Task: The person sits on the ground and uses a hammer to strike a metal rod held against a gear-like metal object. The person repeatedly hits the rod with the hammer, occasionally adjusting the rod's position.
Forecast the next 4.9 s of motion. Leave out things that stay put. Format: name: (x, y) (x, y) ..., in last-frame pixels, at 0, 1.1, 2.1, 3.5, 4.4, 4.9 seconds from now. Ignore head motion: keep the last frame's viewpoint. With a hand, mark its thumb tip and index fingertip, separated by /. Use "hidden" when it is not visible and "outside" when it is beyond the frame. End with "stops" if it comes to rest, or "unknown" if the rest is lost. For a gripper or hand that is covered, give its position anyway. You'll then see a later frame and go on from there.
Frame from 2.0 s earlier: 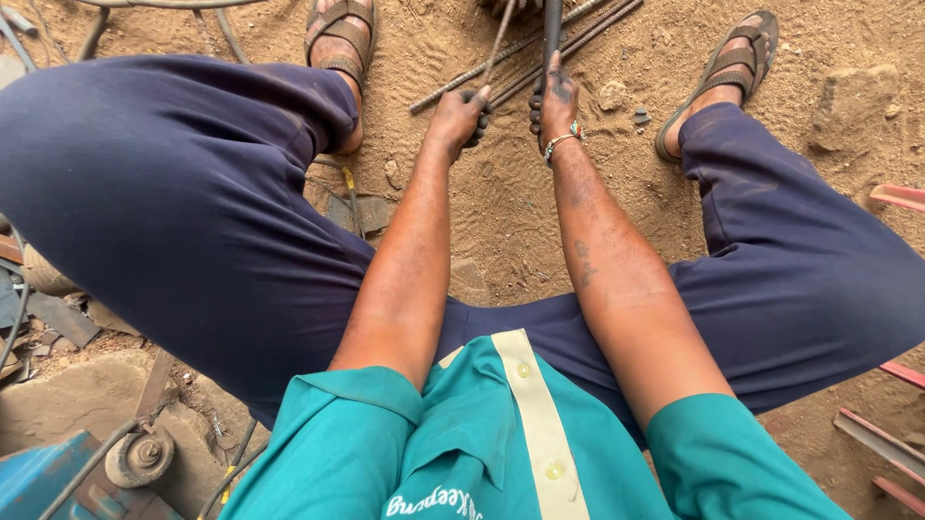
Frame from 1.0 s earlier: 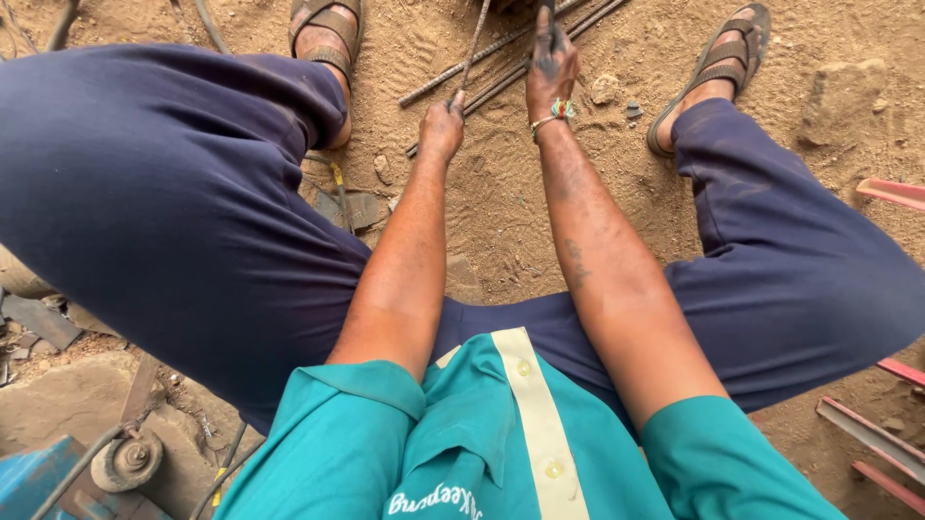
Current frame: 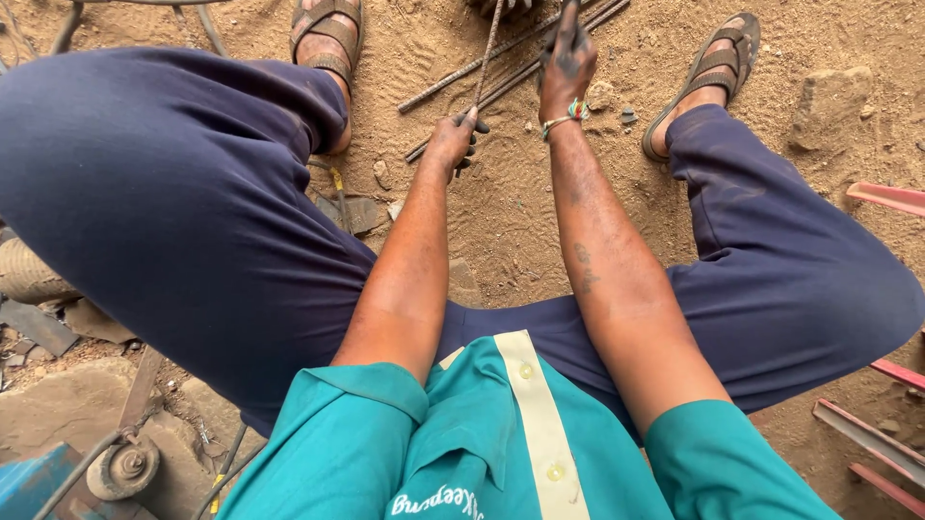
hammer with dark handle: (568, 12) (556, 33) (555, 39) (579, 41) (562, 42) (582, 37)
left hand: (470, 120)/(483, 132) (489, 93)/(486, 87) (478, 101)/(484, 103) (467, 93)/(464, 94) stops
right hand: (573, 16)/(555, 36) (548, 76)/(532, 92) (547, 69)/(545, 63) (592, 20)/(588, 12) (559, 71)/(560, 68) (582, 19)/(583, 6)

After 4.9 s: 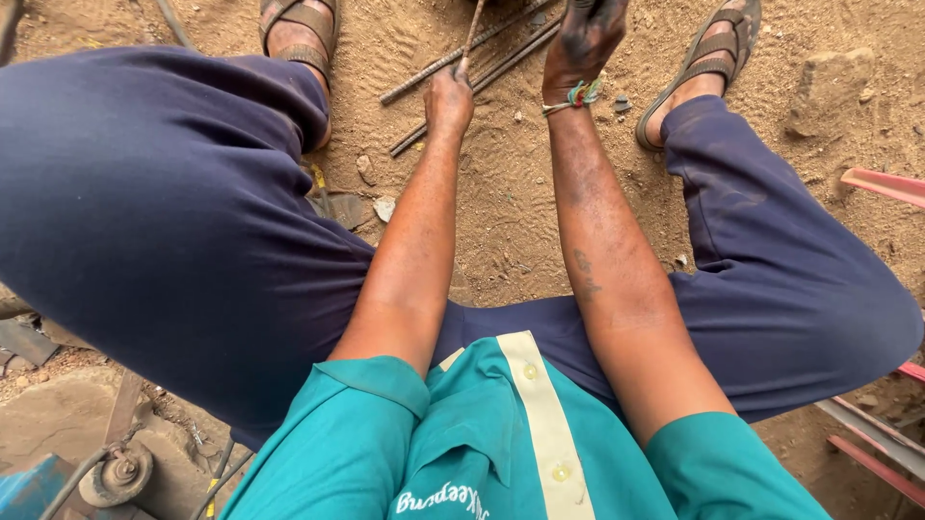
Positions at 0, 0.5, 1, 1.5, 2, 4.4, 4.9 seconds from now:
hammer with dark handle: (581, 9) (575, 13) (570, 18) (562, 12) (556, 26) hidden hidden
thin ribbed metal rod: (473, 32) (474, 28) (477, 28) (502, 17) (521, 37) hidden hidden
left hand: (459, 73)/(462, 75) (460, 65)/(463, 77) (461, 74)/(464, 82) (495, 34)/(507, 44) (521, 3)/(533, 13) unknown
right hand: outside (581, 0)/outside (566, 18)/outside (555, 47)/(552, 51) (551, 52)/(552, 52) (547, 65)/(533, 74) (546, 64)/(534, 76)

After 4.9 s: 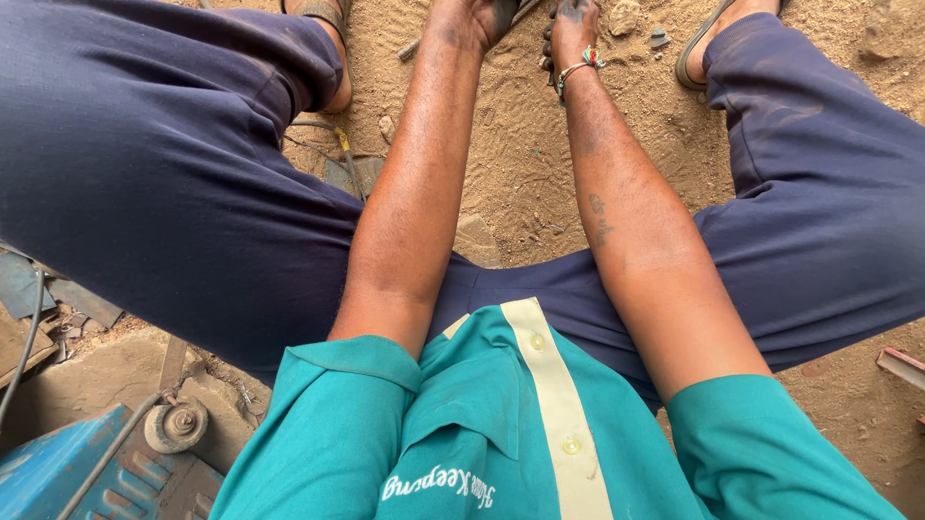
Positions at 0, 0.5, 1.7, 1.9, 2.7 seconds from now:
right hand: outside/(559, 9) outside/(556, 11) outside outside outside

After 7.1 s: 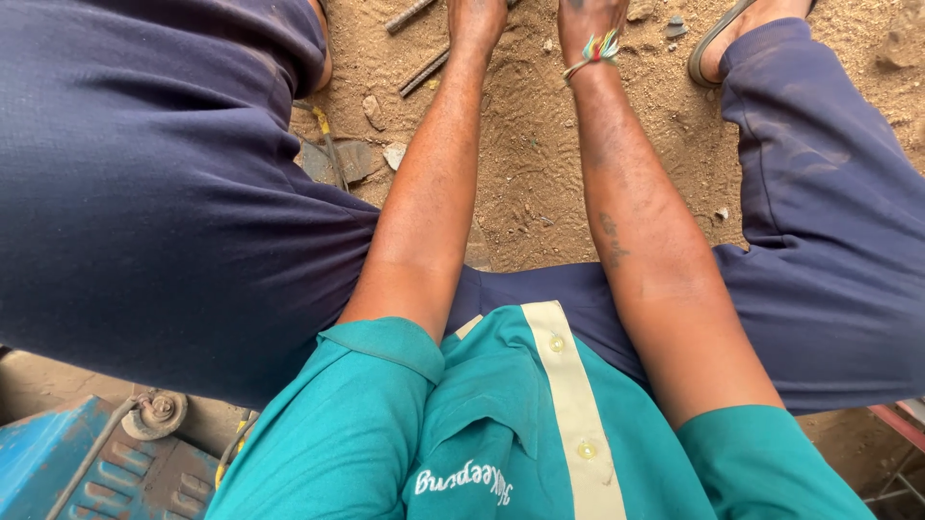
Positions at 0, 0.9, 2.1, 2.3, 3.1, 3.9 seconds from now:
left hand: outside outside (500, 60)/(494, 61) (503, 61)/(497, 71) (499, 69)/(498, 82) (506, 66)/(495, 67)

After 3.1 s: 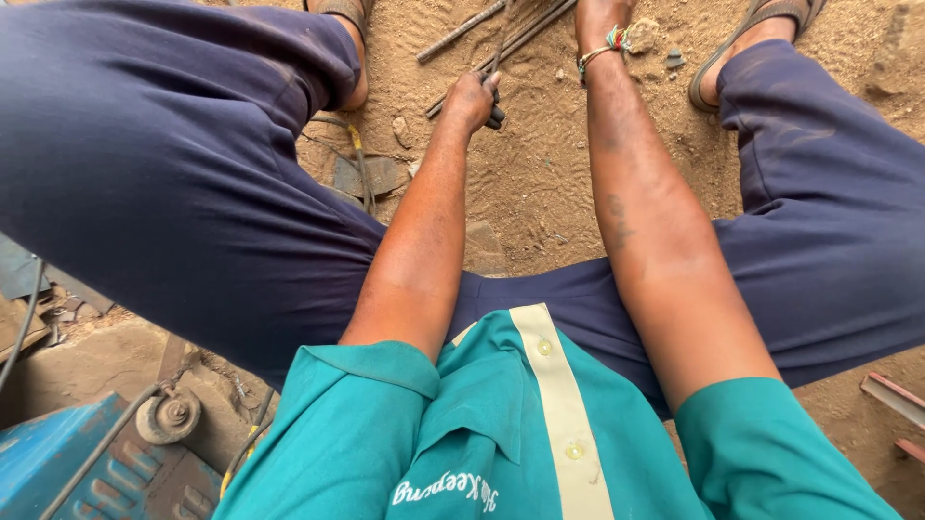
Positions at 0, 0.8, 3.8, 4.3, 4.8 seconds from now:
left hand: (495, 81)/(495, 95) (502, 78)/(492, 82) (495, 81)/(498, 93) (494, 91)/(498, 102) (498, 90)/(503, 112)

